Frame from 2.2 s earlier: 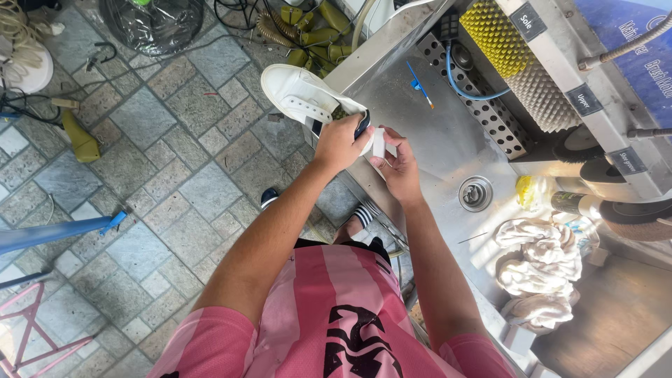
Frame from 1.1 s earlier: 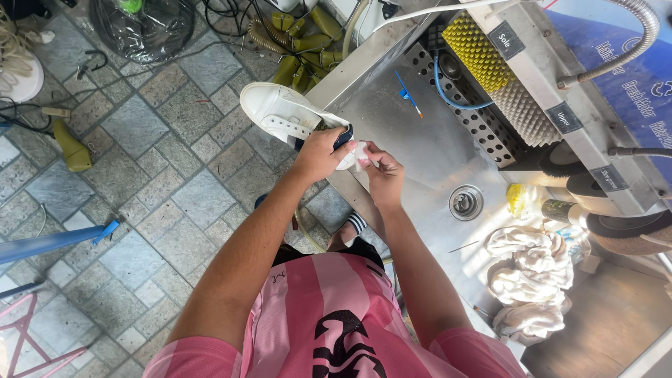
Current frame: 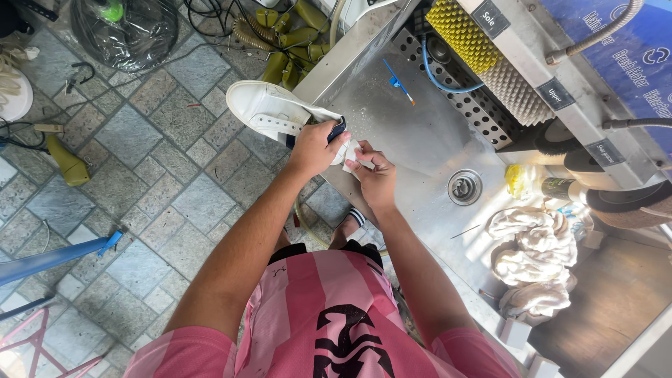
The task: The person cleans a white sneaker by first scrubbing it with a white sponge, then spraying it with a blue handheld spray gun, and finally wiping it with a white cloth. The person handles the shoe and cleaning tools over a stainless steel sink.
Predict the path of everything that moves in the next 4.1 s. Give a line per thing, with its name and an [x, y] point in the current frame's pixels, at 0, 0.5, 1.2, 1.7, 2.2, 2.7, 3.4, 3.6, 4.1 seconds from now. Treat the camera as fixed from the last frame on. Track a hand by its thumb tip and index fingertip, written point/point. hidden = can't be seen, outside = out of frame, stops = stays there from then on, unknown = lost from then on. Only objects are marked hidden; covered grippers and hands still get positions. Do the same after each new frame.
white sneaker: [281, 117] [284, 120] [275, 130] [270, 138] [269, 153] [271, 154] [279, 139] [328, 126] [386, 122]
white sponge: [352, 153] [346, 136] [301, 145] [294, 162] [251, 170] [247, 194] [377, 164] [473, 215] [532, 303]
left hand: [350, 133]/[340, 133] [336, 140]/[329, 141] [282, 126]/[283, 126] [268, 146]/[268, 143] [266, 152]/[269, 148] [271, 152]/[273, 148] [314, 160]/[302, 161] [371, 174]/[357, 177] [399, 171]/[393, 167]
right hand: [351, 163]/[354, 158] [351, 147]/[351, 133] [307, 155]/[310, 135] [309, 160]/[308, 142] [282, 170]/[277, 147] [279, 197]/[275, 170] [374, 168]/[386, 151] [458, 215]/[477, 207] [516, 294]/[539, 302]

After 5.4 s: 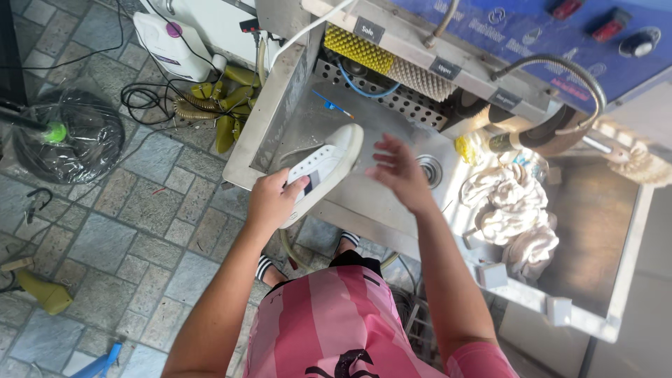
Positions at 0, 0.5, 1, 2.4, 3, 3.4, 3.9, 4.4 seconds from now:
white sneaker: [321, 170] [195, 186] [112, 228] [306, 77] [309, 58] [293, 36] [206, 117] [113, 255]
blue spray gun with white bottle and cord: hidden hidden [344, 88] [589, 81] [570, 58] [603, 13] [541, 43] [288, 197]
left hand: [304, 178]/[295, 179] [178, 201]/[181, 201] [105, 245]/[100, 240] [321, 49]/[308, 40] [317, 3]/[302, 18] outside [172, 53]/[152, 53] [79, 235]/[77, 261]

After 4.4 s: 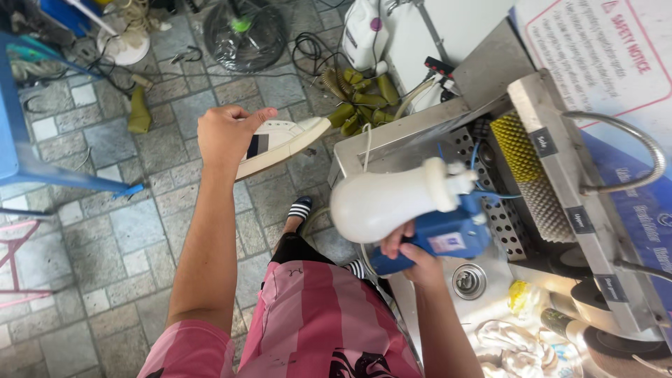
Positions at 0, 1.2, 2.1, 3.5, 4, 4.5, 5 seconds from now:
white sneaker: [273, 144] [371, 160] [366, 143] [367, 155] stops
blue spray gun with white bottle and cord: [425, 218] [445, 314] [423, 273] [420, 268] stops
left hand: [272, 114]/[251, 127] [365, 174]/[366, 172] [376, 167]/[376, 158] [365, 164]/[365, 153] stops
right hand: [404, 248]/[410, 233] [422, 327]/[430, 319] [405, 295]/[413, 299] [401, 288]/[406, 294] stops

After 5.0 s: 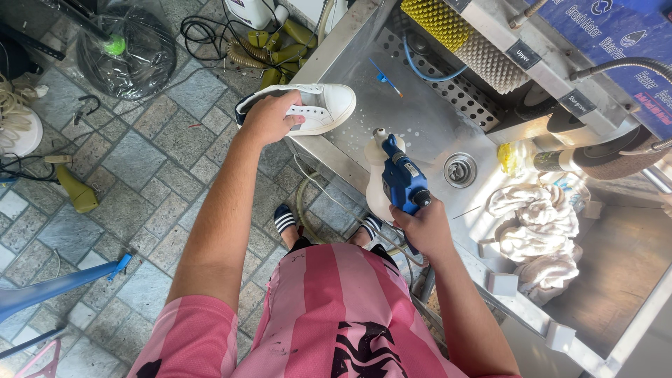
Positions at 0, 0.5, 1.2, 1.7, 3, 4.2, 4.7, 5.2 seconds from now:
left hand: [303, 119]/[297, 110] [286, 126]/[278, 124] [295, 111]/[276, 115] stops

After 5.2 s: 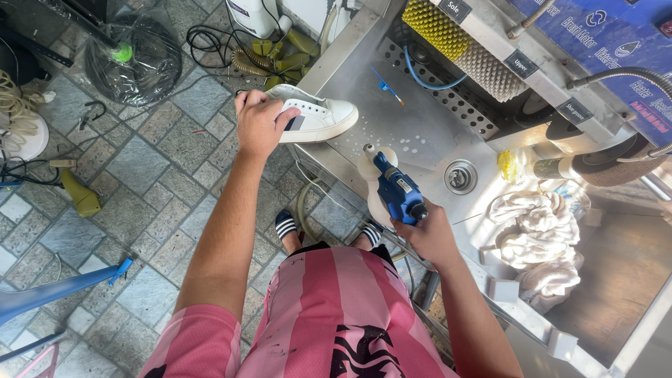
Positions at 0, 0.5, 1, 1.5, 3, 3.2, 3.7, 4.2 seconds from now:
left hand: [300, 111]/[281, 115] [300, 111]/[281, 114] [301, 103]/[288, 113] [308, 111]/[294, 122] stops

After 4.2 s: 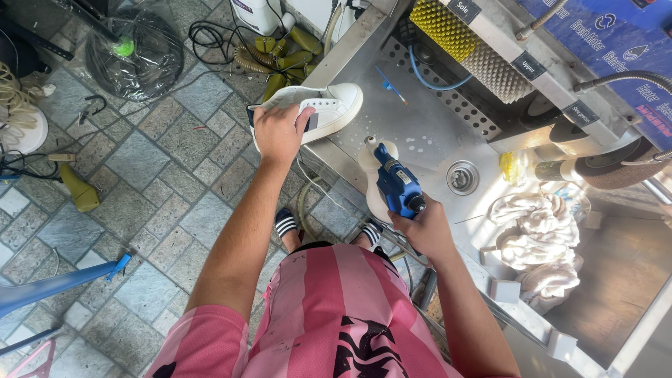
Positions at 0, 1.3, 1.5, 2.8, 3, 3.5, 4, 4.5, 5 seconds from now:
white sneaker: [311, 111] [311, 110] [311, 110] [306, 87] [307, 90] [309, 100] stops
left hand: [311, 108]/[297, 119] [311, 106]/[297, 119] [311, 106]/[297, 118] [302, 96]/[292, 103] [310, 101]/[298, 107] [310, 107]/[297, 113] stops
right hand: [393, 216]/[400, 205] [390, 217]/[398, 204] [390, 218]/[398, 204] [393, 215]/[399, 215] [393, 214]/[398, 215] [392, 214]/[398, 218] [390, 215]/[395, 214] stops

